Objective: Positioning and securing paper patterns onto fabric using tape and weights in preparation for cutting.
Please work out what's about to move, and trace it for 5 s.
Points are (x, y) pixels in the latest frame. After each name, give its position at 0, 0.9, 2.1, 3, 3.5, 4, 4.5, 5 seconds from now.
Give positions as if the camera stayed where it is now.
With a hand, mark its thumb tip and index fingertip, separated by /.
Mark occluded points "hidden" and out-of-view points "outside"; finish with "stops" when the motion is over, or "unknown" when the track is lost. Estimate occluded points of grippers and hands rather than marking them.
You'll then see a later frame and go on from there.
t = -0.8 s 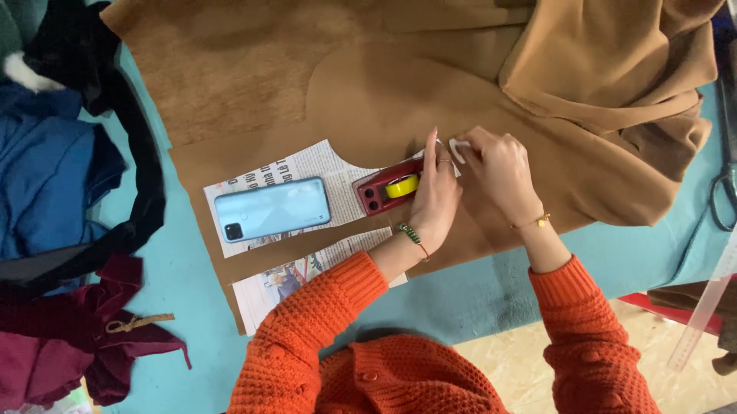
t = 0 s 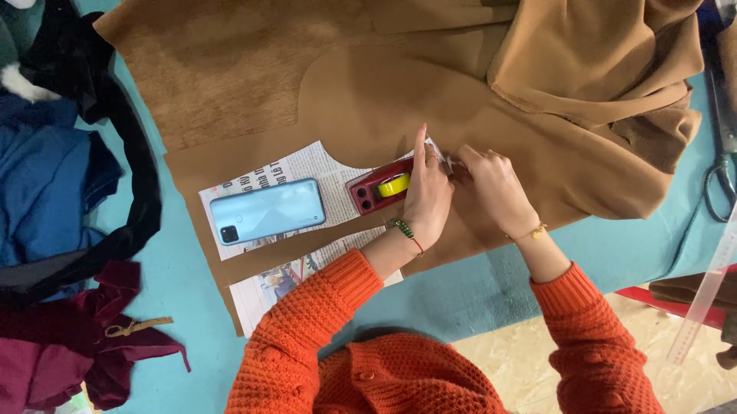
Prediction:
white tailor's chalk: (448, 166) (441, 155) (294, 155) (295, 148) (264, 165) (246, 170) (227, 185) (216, 188)
left hand: (436, 191)/(434, 174) (436, 188)/(435, 175) (323, 181)/(324, 158) (316, 187)/(299, 170) (296, 194)/(274, 178) (272, 201)/(252, 187) (257, 207)/(236, 195) (242, 214)/(218, 203)
right hand: (464, 172)/(463, 171) (448, 157)/(451, 152) (301, 149)/(306, 152) (298, 147)/(302, 145) (272, 165)/(269, 165) (250, 170)/(252, 167) (231, 183)/(234, 182) (224, 186)/(221, 183)

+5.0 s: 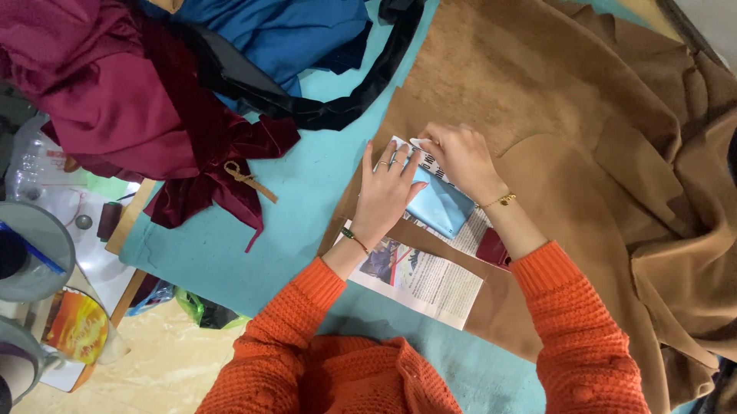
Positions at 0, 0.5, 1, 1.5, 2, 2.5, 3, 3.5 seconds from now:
white tailor's chalk: (418, 143) (384, 127) (515, 155) (509, 196) (506, 185) (516, 215) (507, 226) (512, 212)
left hand: (428, 180)/(417, 156) (424, 182)/(413, 156) (467, 201)/(468, 178) (485, 221)/(497, 198) (486, 221)/(497, 197) (479, 233)/(497, 197) (475, 238)/(497, 196) (477, 240)/(496, 213)
right hand: (425, 147)/(426, 143) (387, 128)/(389, 126) (516, 158)/(519, 153) (511, 199)/(512, 188) (506, 188)/(509, 179) (524, 211)/(518, 205) (517, 220)/(511, 220) (517, 217)/(517, 206)

